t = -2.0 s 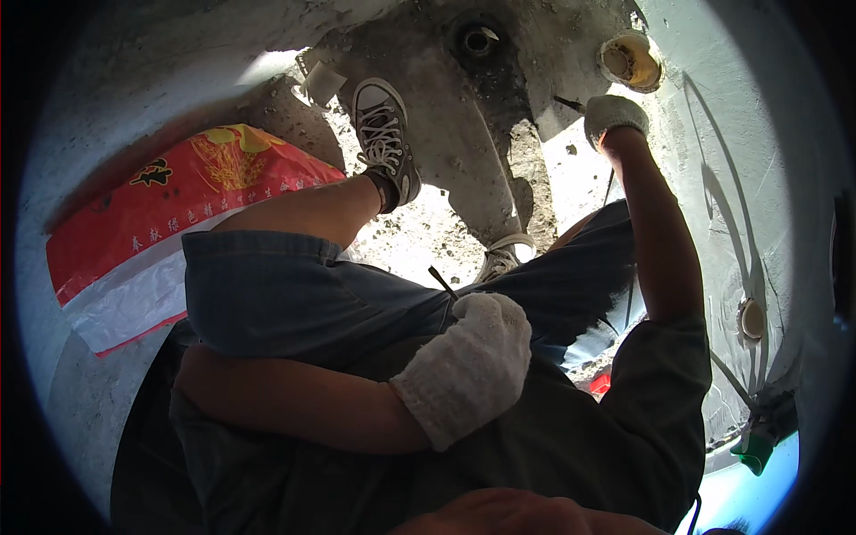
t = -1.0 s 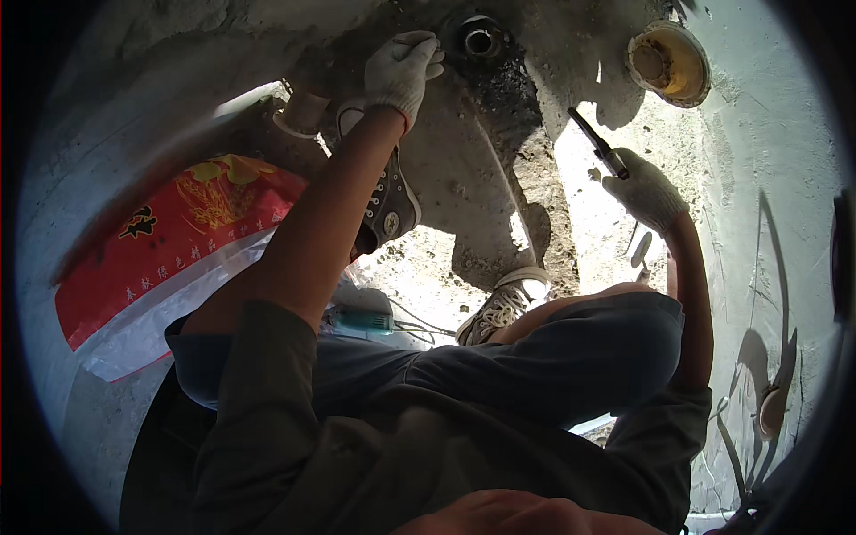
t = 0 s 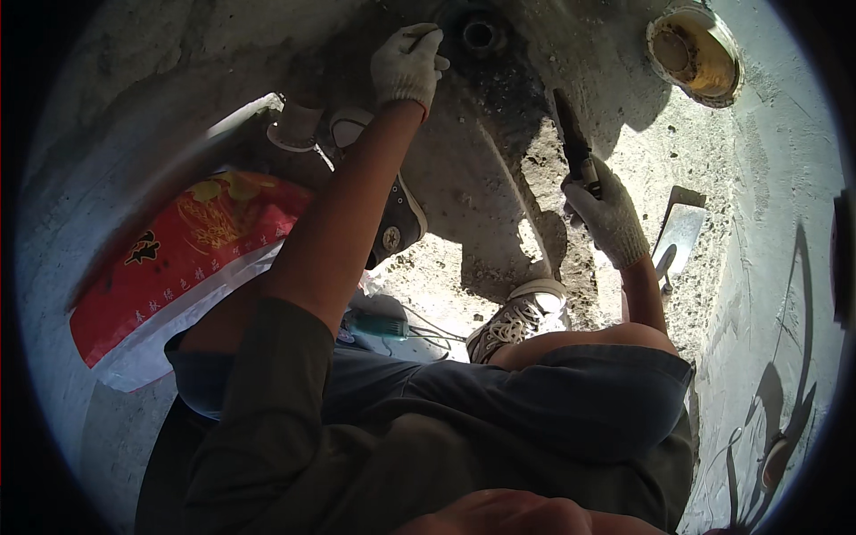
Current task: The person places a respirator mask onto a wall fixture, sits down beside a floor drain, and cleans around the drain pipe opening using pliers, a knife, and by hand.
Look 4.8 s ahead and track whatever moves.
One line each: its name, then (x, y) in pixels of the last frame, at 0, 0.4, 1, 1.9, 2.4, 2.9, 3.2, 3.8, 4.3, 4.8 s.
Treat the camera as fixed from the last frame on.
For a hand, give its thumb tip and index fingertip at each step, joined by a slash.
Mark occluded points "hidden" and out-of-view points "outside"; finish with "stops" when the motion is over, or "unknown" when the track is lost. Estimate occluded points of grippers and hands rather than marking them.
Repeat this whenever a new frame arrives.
long dark pliers: (578, 150) (572, 148) (568, 122) (538, 98) (440, 83) (383, 77) (388, 90) (395, 72) (405, 77) (383, 86)
left hand: (441, 35)/(437, 31) (440, 41)/(436, 38) (441, 43)/(438, 39) (442, 43)/(440, 41) (444, 44)/(440, 39) (429, 52)/(437, 42) (442, 55)/(447, 47) stops
right hand: (571, 187)/(567, 171) (571, 190)/(567, 167) (575, 165)/(572, 135) (547, 136)/(544, 95) (498, 119)/(469, 67) (449, 101)/(402, 69) (451, 118)/(408, 87) (457, 112)/(422, 72) (461, 117)/(425, 79) (448, 109)/(408, 70)

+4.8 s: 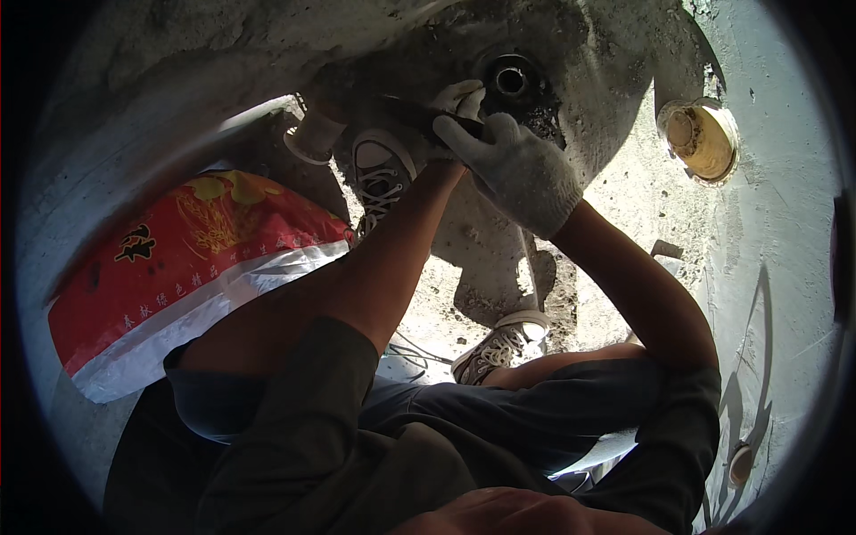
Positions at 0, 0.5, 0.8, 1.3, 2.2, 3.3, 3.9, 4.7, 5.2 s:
long dark pliers: (431, 120) (437, 115) (420, 118) (466, 100) (572, 96) (536, 87) (558, 159) (545, 114) (535, 120)
thin dark metal chisel bit: hidden hidden hidden hidden hidden hidden hidden (365, 135) (394, 130)
left hand: (480, 92)/(481, 84) (478, 93)/(478, 86) (469, 91)/(471, 81) (462, 95)/(455, 86) (496, 50)/(497, 46) (504, 52)/(499, 50) (487, 42)/(490, 47) (376, 146)/(391, 150) (402, 139)/(419, 144)
right hand: (486, 154)/(460, 112) (482, 162)/(458, 118) (467, 165)/(442, 117) (491, 144)/(480, 90) (571, 124)/(592, 62) (559, 98)/(537, 46) (552, 167)/(551, 171) (558, 151)/(562, 152) (540, 125)/(546, 133)

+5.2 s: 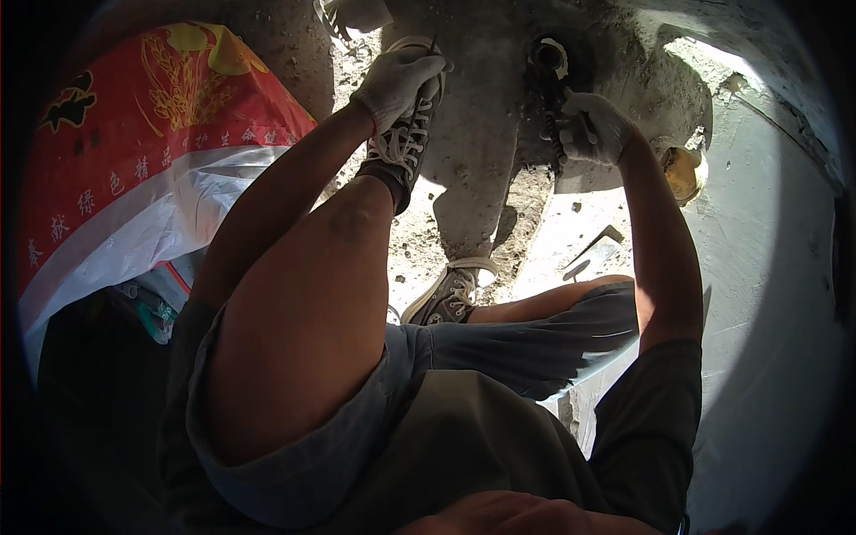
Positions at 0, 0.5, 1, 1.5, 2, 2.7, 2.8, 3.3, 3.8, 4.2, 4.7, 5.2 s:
long dark pliers: (560, 98) (557, 103) (566, 94) (557, 95) (542, 91) (550, 117) (547, 130) (408, 123) (404, 118) (407, 118) (410, 116) (415, 116)
left hand: (441, 60)/(448, 72) (438, 65)/(446, 74) (438, 64)/(446, 76) (438, 65)/(445, 76) (437, 66)/(445, 77) (436, 67)/(445, 78) (433, 71)/(447, 79) (415, 69)/(425, 89) (417, 74)/(426, 94) (419, 73)/(429, 93) (422, 72)/(430, 92) (428, 68)/(436, 91)
right hand: (564, 104)/(563, 111) (560, 110)/(536, 111) (577, 99)/(562, 97) (563, 95)/(551, 97) (528, 111)/(529, 110) (546, 137)/(543, 138) (532, 151)/(532, 151) (501, 107)/(497, 89) (522, 78)/(521, 58) (524, 79)/(524, 70) (521, 104)/(520, 99) (547, 98)/(544, 76)

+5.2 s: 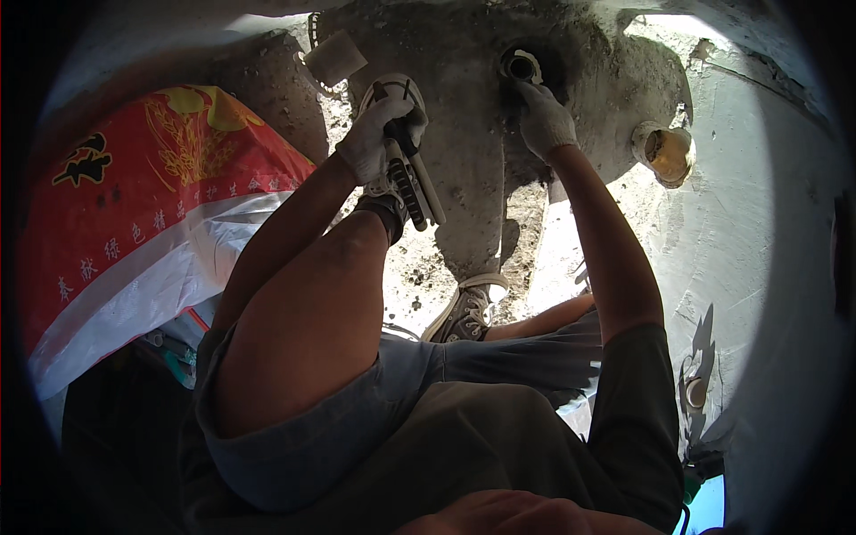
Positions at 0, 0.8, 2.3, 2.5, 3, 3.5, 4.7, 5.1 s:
long dark pliers: (401, 148) (399, 151) (521, 205) (528, 203) (596, 210) (572, 222) (543, 232) (541, 233)
thin dark metal chisel bit: (407, 90) (401, 92) (489, 45) hidden hidden hidden hidden hidden
left hand: (405, 102)/(416, 122) (401, 107)/(415, 122) (496, 61)/(506, 67) (522, 68)/(525, 68) (504, 133)/(514, 134) (507, 114)/(522, 104) (534, 43)/(531, 39) (533, 38)/(531, 36)
right hand: (526, 109)/(519, 87) (486, 197)/(486, 191) (503, 233)/(493, 229) (509, 233)/(500, 224) (582, 254)/(579, 239) (573, 261)/(565, 242) (559, 262)/(557, 251) (559, 262)/(556, 250)

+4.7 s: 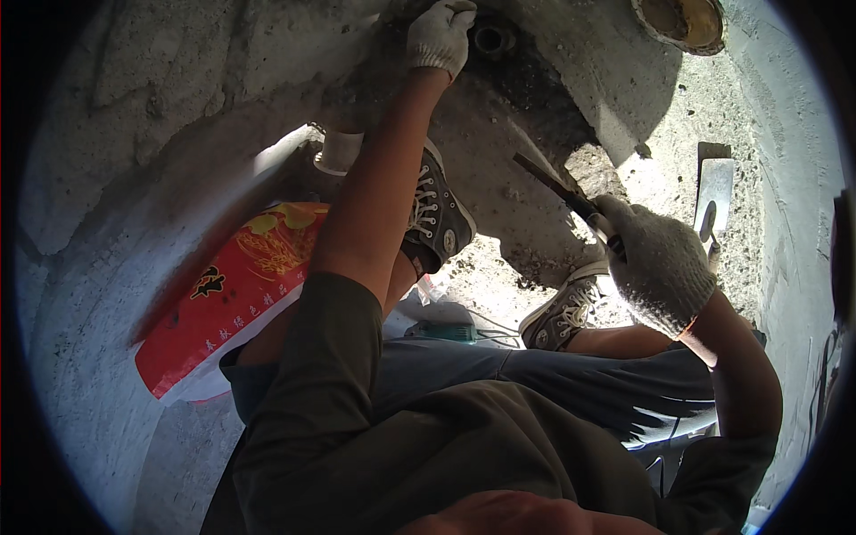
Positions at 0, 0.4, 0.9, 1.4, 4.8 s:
long dark pliers: (579, 205) (579, 206) (581, 193) (565, 61) (513, 31)
right hand: (611, 235)/(613, 220) (613, 234)/(611, 219) (615, 226)/(603, 196) (584, 96)/(572, 32) (546, 49)/outside

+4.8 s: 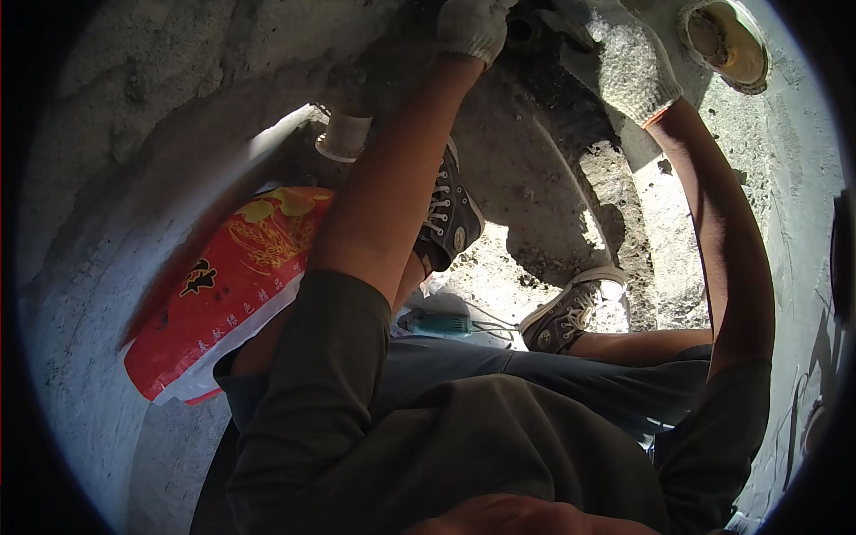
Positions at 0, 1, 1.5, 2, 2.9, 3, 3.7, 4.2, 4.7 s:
long dark pliers: (555, 24) (556, 76) (554, 74) (560, 102) (547, 67) (545, 63) (563, 96) (542, 58) (542, 63)
left hand: outside outside (544, 59)/(546, 76) (538, 40)/(549, 62) (536, 47)/(543, 69) (537, 44)/(545, 67) (533, 35)/(537, 65) (534, 43)/(542, 66) (536, 45)/(544, 68)
right hand: (587, 48)/outside (562, 111)/(558, 111) (574, 124)/(566, 118) (544, 85)/(546, 90) (540, 100)/(547, 109) (541, 85)/(544, 96) (541, 83)/(543, 85) (536, 80)/(540, 97) (542, 84)/(545, 100)

